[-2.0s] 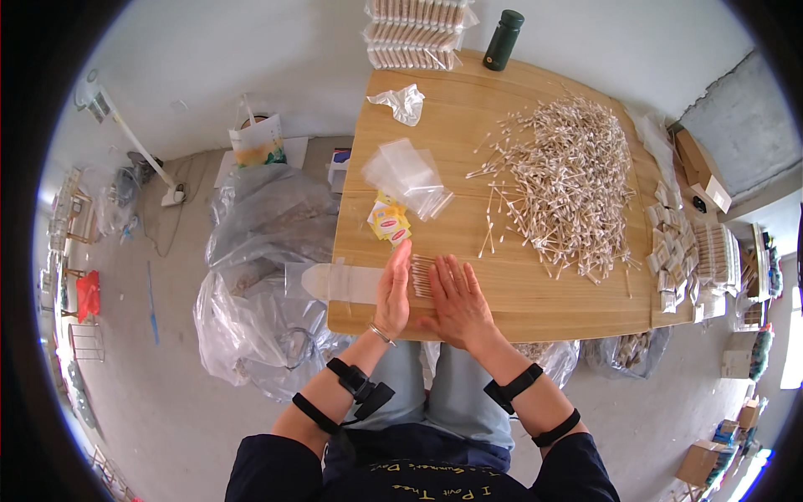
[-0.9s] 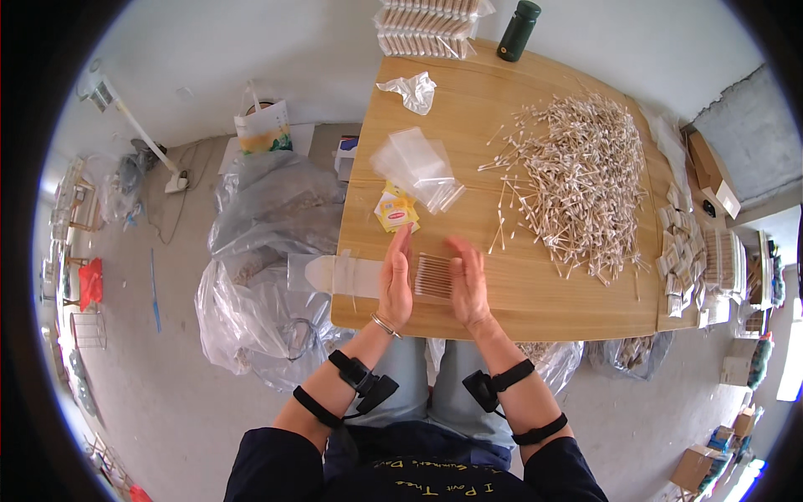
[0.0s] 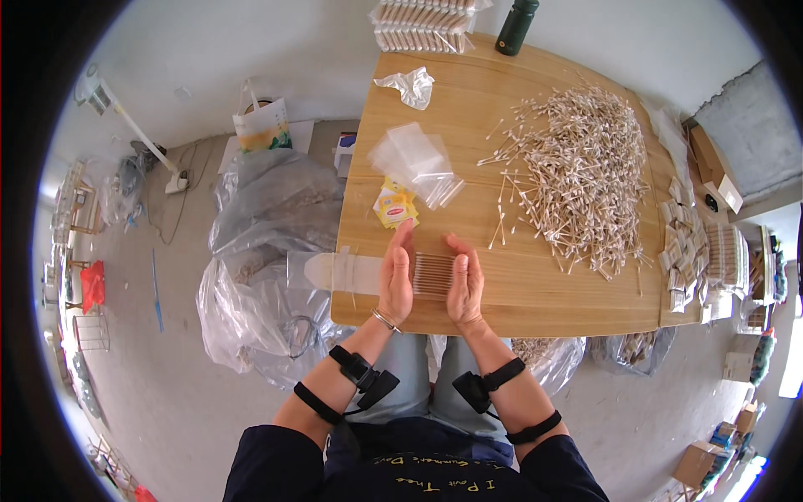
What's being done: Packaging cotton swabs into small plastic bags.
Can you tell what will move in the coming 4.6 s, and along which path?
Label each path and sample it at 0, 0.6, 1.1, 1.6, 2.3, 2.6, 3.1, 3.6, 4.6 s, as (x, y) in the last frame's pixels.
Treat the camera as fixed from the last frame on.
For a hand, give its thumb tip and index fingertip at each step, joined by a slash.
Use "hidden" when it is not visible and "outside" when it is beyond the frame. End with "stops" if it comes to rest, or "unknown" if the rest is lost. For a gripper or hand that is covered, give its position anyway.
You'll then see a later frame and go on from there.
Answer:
left hand: (397, 249)/(406, 222) (395, 263)/(407, 233) (396, 261)/(408, 234) (401, 258)/(408, 236) (435, 333)/(431, 292) (439, 335)/(428, 286) (445, 330)/(428, 282) (450, 323)/(427, 274) (429, 302)/(424, 265)
right hand: (465, 253)/(450, 240) (481, 257)/(465, 239) (444, 283)/(465, 244) (418, 314)/(439, 263) (419, 315)/(442, 260) (421, 313)/(441, 261) (422, 313)/(441, 261) (433, 306)/(441, 261) (424, 312)/(441, 262)

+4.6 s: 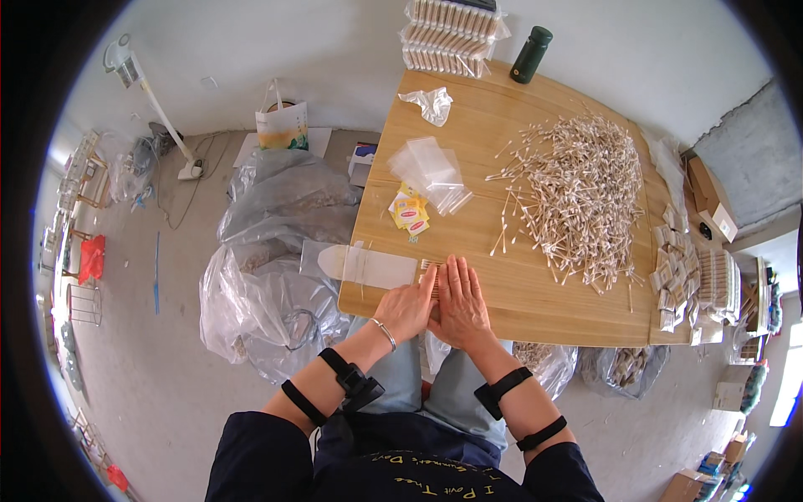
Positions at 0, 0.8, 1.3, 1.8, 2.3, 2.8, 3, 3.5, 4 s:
bunch of cotton swabs: (429, 270) (429, 268) (430, 282) (426, 283) (420, 281) (399, 275) (396, 271) (389, 274) hidden
left hand: (431, 302)/(429, 268) (427, 296)/(427, 267) (425, 254)/(425, 250) (414, 273)/(416, 249) (406, 269)/(414, 247) (381, 257)/(391, 237) (391, 265)/(391, 238) (375, 256)/(385, 234) (340, 282)/(347, 241)
right hand: (425, 313)/(445, 266) (418, 315)/(445, 265) (410, 312)/(445, 265) (411, 306)/(442, 267) (404, 305)/(438, 269) (386, 298)/(413, 263) (382, 296)/(406, 261) (379, 296)/(405, 262) unknown

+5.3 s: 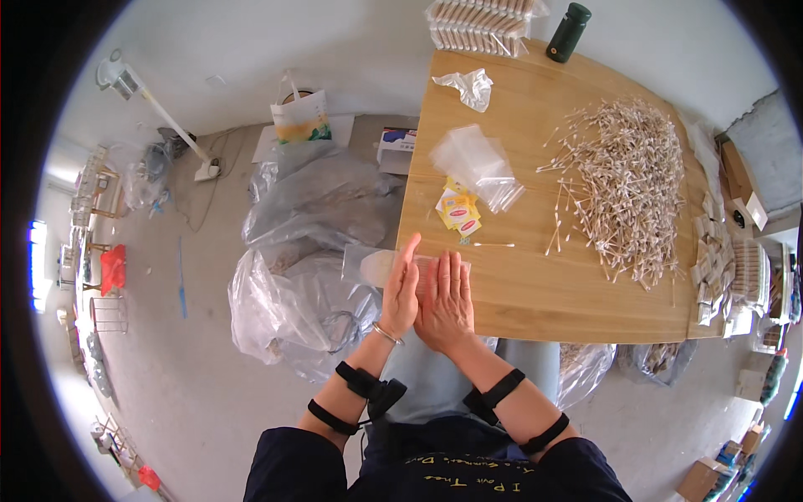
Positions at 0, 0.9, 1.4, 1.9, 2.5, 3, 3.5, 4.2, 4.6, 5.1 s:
bunch of cotton swabs: (427, 274) (419, 275) (420, 275) (418, 273) (407, 273) stops
small clear plastic bag: (366, 266) (366, 266) (366, 266) (383, 268) stops
right hand: (415, 299)/(439, 262) (413, 298)/(434, 260) (412, 298)/(435, 259) (404, 299)/(430, 257) (398, 293)/(422, 255) (403, 290)/(423, 252) stops

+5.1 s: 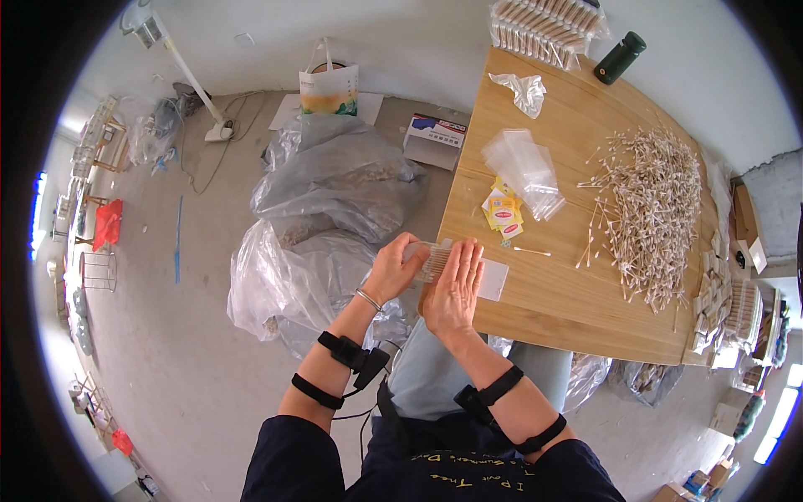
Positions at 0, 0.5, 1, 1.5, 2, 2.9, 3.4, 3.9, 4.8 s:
left hand: (427, 253)/(418, 247) (430, 254)/(426, 249) (432, 260)/(422, 246) (433, 259)/(424, 248) (435, 258)/(424, 247) (464, 287)/(465, 275) (447, 284)/(450, 290) (420, 254)/(408, 218) (420, 251)/(428, 234)
right hand: (434, 284)/(463, 243) (440, 283)/(467, 243) (437, 281)/(465, 242) (472, 271)/(497, 239) (451, 295)/(452, 290) (471, 290)/(469, 296) (467, 304)/(470, 298) (479, 297)/(474, 292) (466, 293)/(461, 283)

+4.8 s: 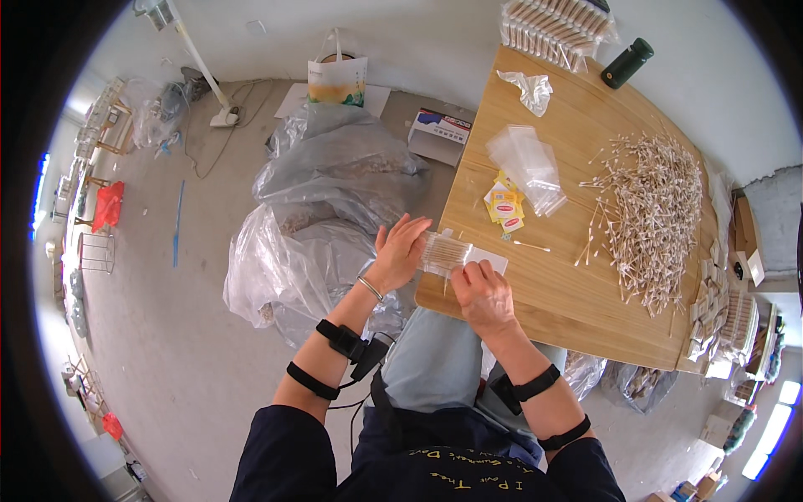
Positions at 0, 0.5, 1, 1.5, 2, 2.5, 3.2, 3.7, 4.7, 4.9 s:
bunch of cotton swabs: (445, 254) (447, 254) (446, 251) (434, 252) (430, 252) (425, 250) (421, 248) (427, 251) stops
small clear plastic bag: (429, 250) (429, 250) (429, 249) (419, 249) (423, 248) (418, 246) (413, 245) (417, 246) stops
left hand: (420, 241)/(429, 225) (421, 242)/(430, 228) (423, 245)/(429, 222) (404, 230)/(398, 206) (413, 240)/(411, 215) (409, 241)/(416, 218) (414, 255)/(416, 220) (409, 247)/(413, 221) (410, 243)/(411, 220) (412, 237)/(416, 224)
right hand: (464, 285)/(460, 275) (468, 279)/(468, 280) (449, 281)/(447, 270) (427, 294)/(454, 246) (452, 246)/(477, 218) (445, 244)/(465, 215) (436, 244)/(453, 213) (448, 270)/(446, 260) (444, 261)/(448, 258) (449, 255)/(451, 255)

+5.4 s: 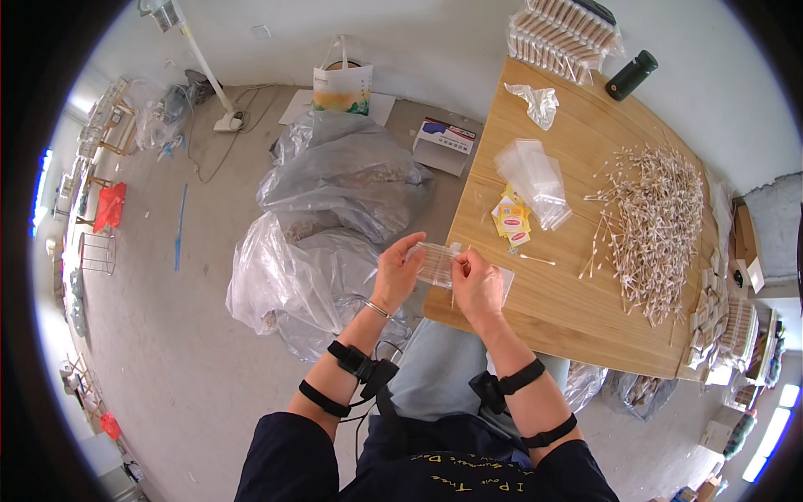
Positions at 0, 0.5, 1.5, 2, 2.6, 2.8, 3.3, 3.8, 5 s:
yellow paper label: hidden hidden hidden hidden hidden hidden (511, 226) (529, 218) (457, 270)
left hand: (423, 252)/(424, 236) (417, 246)/(422, 234) (403, 236)/(421, 229) (416, 243)/(431, 231) (419, 257)/(422, 247) (419, 256)/(422, 245) (418, 247)/(420, 246) (419, 258)/(420, 245) (426, 247)/(418, 250)
right hand: (455, 264)/(459, 264) (457, 260)/(458, 258) (481, 256)/(483, 239) unknown

